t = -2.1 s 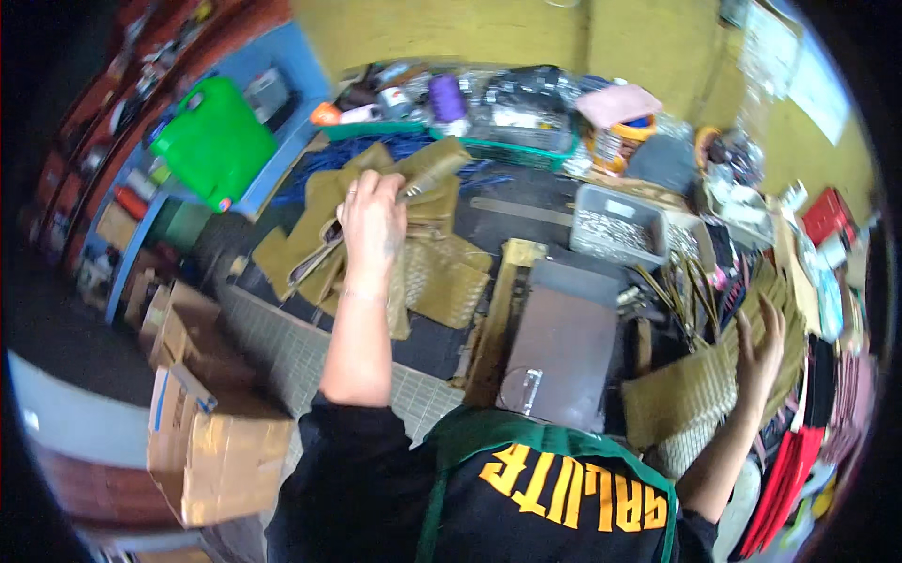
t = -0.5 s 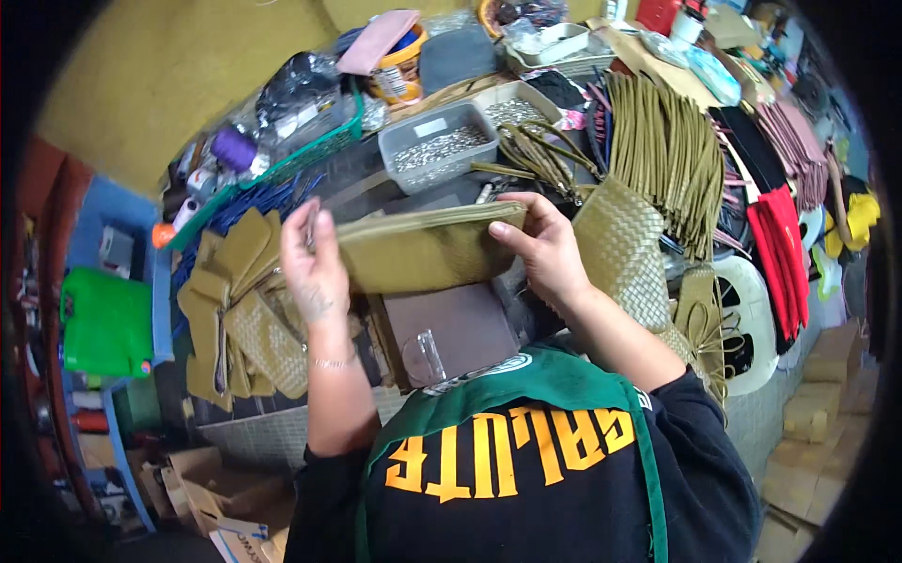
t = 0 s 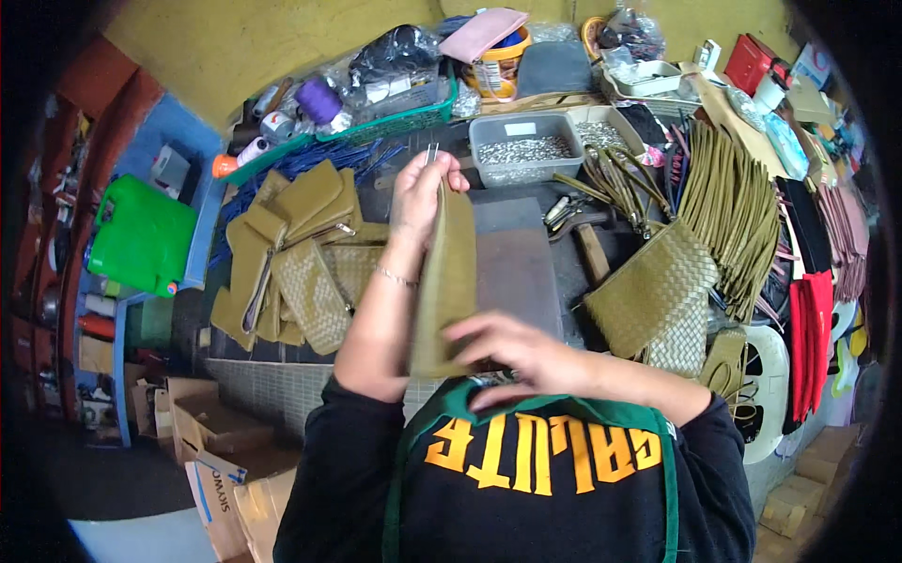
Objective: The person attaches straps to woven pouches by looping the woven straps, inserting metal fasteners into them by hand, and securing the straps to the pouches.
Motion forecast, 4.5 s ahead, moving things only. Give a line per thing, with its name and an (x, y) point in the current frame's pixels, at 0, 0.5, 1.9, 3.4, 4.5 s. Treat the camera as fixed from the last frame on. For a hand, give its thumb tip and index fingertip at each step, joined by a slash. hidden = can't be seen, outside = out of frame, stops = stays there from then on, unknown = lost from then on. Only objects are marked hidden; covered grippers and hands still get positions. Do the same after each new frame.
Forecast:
olive woven zip pouch: (445, 281) (468, 352) (488, 351) (468, 358) (459, 365)
olive woven strap: hidden hidden (732, 184) (600, 236) (613, 210)
left hand: (444, 159)/(456, 171) (551, 266)/(543, 301) (541, 290)/(558, 260) (537, 281)/(545, 289) (526, 279)/(527, 278)
right hand: (481, 395)/(477, 351) (546, 242)/(548, 259) (727, 222)/(733, 224) (603, 282)/(592, 268) (564, 250)/(561, 243)

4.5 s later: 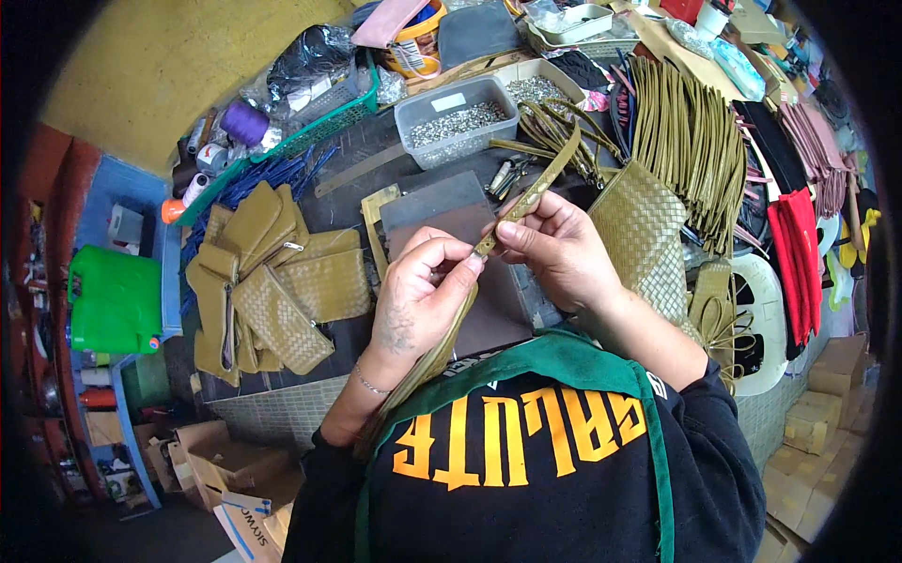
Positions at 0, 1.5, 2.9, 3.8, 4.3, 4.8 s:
olive woven zip pouch: (421, 367) (434, 377) (402, 325) (408, 362) (419, 381) (411, 381)
olive woven strap: (554, 169) (618, 191) (424, 168) (436, 170) (477, 175) (484, 177)
small metal rivet post: hidden hidden hidden (486, 159) (463, 249) (462, 252)
left hand: (473, 263)/(474, 261) (470, 303)/(481, 289) (407, 250)/(409, 246) (430, 236)/(430, 234) (459, 260)/(455, 251) (456, 263)/(451, 253)
right hand: (505, 225)/(502, 216) (663, 172)/(629, 97) (547, 120)/(547, 114) (497, 135)/(493, 134) (479, 248)/(470, 242) (475, 256)/(468, 249)

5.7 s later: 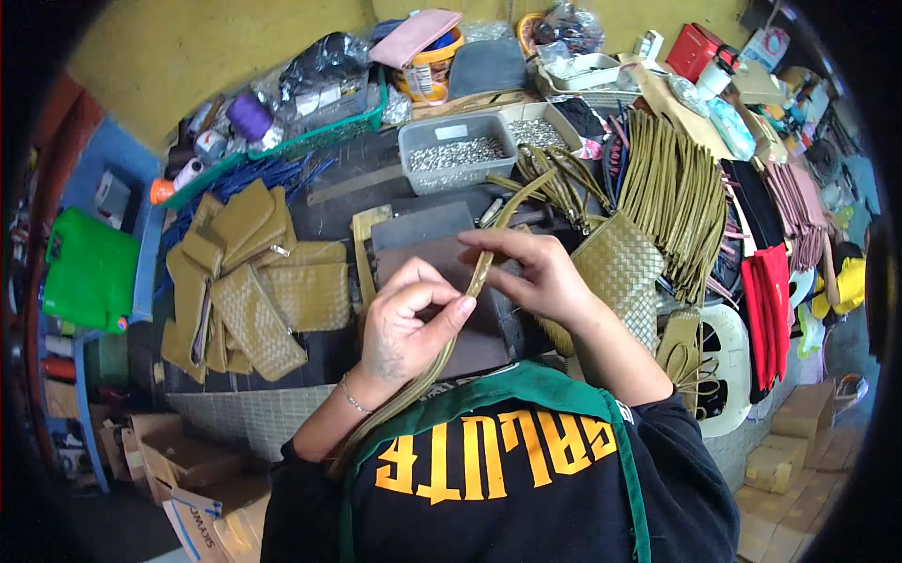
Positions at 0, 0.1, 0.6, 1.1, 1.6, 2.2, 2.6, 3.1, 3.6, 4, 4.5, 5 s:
olive woven zip pouch: (409, 394) (413, 397) (405, 411) (391, 402) (389, 407) (389, 411) (390, 414) (392, 409) (391, 397) hidden hidden hidden
olive woven strap: (509, 207) (510, 217) (566, 225) (652, 297) (642, 329) (617, 329) (649, 262) (627, 218) (657, 269) (648, 279) (649, 275) (654, 298)
small metal rivet post: (476, 287) (475, 289) (467, 300) (460, 311) (463, 318) hidden hidden hidden hidden hidden hidden hidden
left hand: (470, 304)/(462, 305) (477, 314)/(468, 314) (469, 348)/(461, 339) (458, 325)/(450, 311) (455, 333)/(448, 316) (460, 337)/(452, 321) (460, 324)/(453, 304) (464, 333)/(453, 321) (453, 328)/(448, 313) (453, 345)/(450, 323) (455, 344)/(454, 319) (459, 354)/(461, 330)
right hand: (486, 264)/(471, 236) (499, 229)/(489, 202) (541, 164)/(536, 149) (502, 284)/(510, 264) (490, 315)/(505, 297) (476, 346)/(467, 307) (471, 319)/(469, 303) (475, 323)/(470, 313) (480, 320)/(463, 298) (464, 165)/(465, 157) (457, 172)/(462, 166) (458, 154)/(470, 154)

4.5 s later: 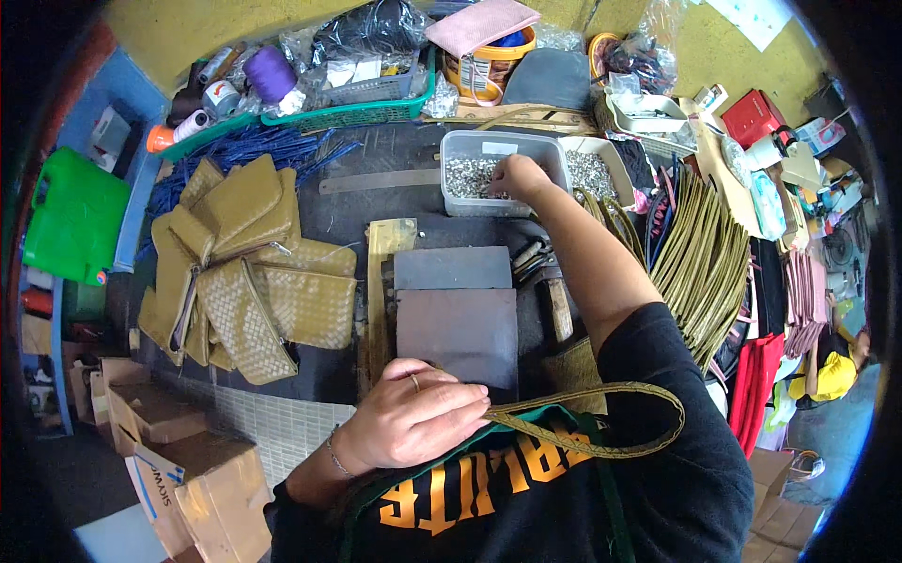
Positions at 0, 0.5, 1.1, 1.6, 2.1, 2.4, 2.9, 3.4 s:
olive woven strap: (682, 417) (676, 435) (670, 483) (631, 548) (686, 448) (696, 389) (676, 394) (673, 409)
small metal rivet cap: hidden (499, 177) (517, 417) (510, 461) hidden hidden hidden hidden
left hand: (475, 427)/(483, 409) (477, 439)/(488, 423) (483, 442)/(499, 431) (484, 466)/(496, 457) (484, 447)/(489, 429) (502, 453)/(511, 393) (494, 435)/(494, 414) (483, 433)/(487, 419)
right hand: (491, 189)/(497, 183) (498, 172)/(510, 174) (524, 414)/(516, 408) (518, 465)/(511, 457) (498, 446)/(502, 427) (496, 432)/(498, 412) (503, 425)/(497, 404) (499, 425)/(495, 402)

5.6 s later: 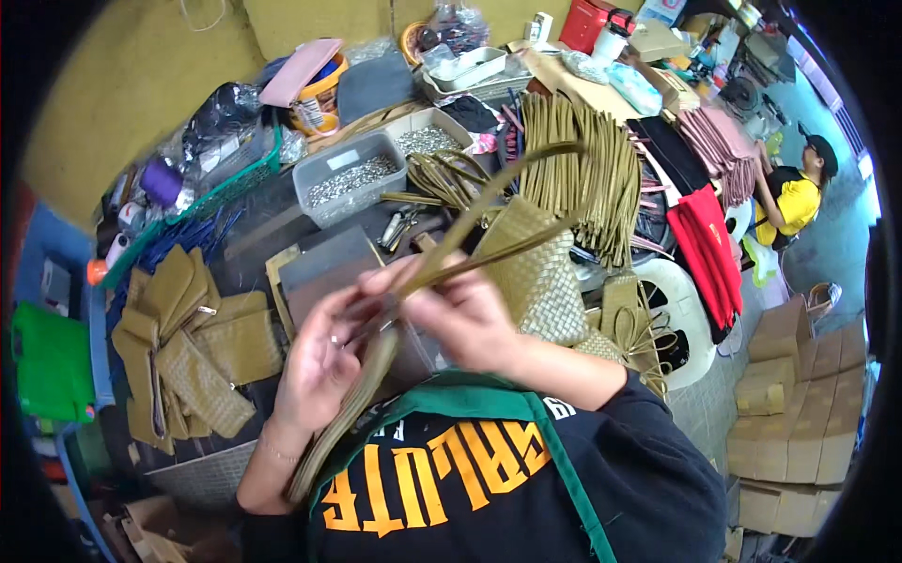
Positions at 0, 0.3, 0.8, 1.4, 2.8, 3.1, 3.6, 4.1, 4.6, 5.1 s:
olive woven zip pouch: (345, 408) (577, 295) (538, 280) stops
olive woven zip pouch: (204, 384) (204, 384) (201, 357) (295, 274) (312, 395) (346, 383) (312, 389) (348, 407) (337, 432) (334, 423)
olive woven strap: (578, 158) (624, 22) hidden hidden hidden hidden hidden hidden hidden hidden
olive woven strap: hidden hidden hidden hidden hidden hidden hidden hidden (465, 223) (427, 232)
left hand: (347, 348)/(369, 297) (251, 313)/(242, 305) (201, 370)/(188, 372) (273, 277)/(267, 263) (271, 363)/(288, 312) (353, 329)/(359, 339) (310, 278)/(325, 303) (371, 330)/(385, 350) (388, 318)/(404, 320) (362, 317)/(378, 330)
right hand: (407, 300)/(389, 285) (584, 138)/(581, 147) (480, 184)/(492, 157) (357, 287)/(343, 265) (338, 322)/(333, 307) (363, 317)/(372, 299) (589, 198)/(605, 204) (599, 199)/(604, 202) (406, 278)/(405, 268) (467, 175)/(453, 178)

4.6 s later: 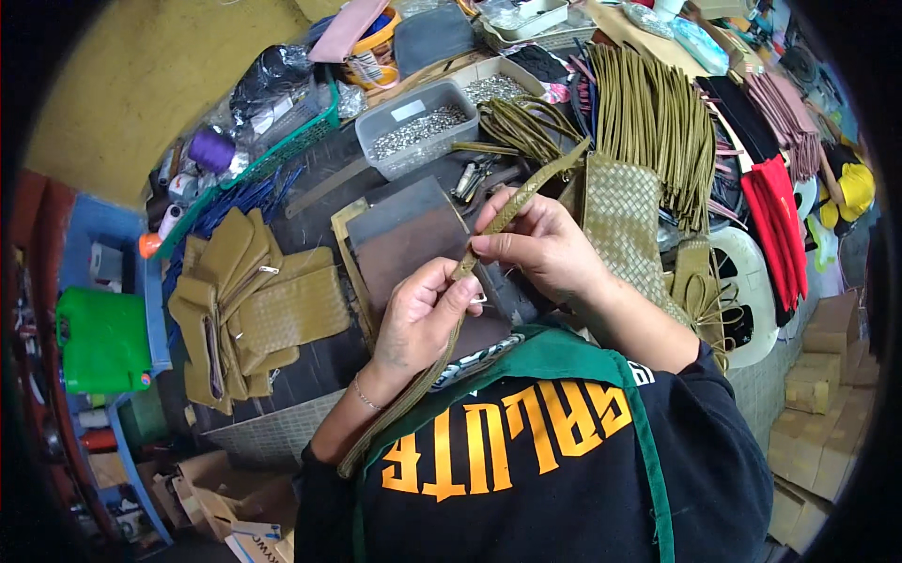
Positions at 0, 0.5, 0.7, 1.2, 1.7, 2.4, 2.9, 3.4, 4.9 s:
olive woven zip pouch: (404, 398) (401, 388) (405, 385) (406, 365) (403, 360) (418, 364) (409, 364) (416, 386) (402, 397)
olive woven strap: (543, 176) (502, 185) (524, 163) (546, 154) (542, 160) (575, 169) (553, 180) (597, 246) (534, 181)
left hand: (462, 277)/(478, 279) (434, 276)/(451, 290) (431, 272)/(450, 286) (388, 270)/(410, 286) (377, 267)/(398, 283) (409, 289)/(424, 297) (399, 291)/(415, 295) (435, 321)/(442, 301) (444, 278)/(451, 278)
right hand: (482, 235)/(480, 224) (540, 125)/(525, 129) (566, 103)/(552, 106) (639, 84)/(625, 87) (663, 91)/(645, 84) (685, 99)/(672, 76) (673, 133)/(676, 119) (687, 147)/(693, 146) (489, 235)/(483, 232)

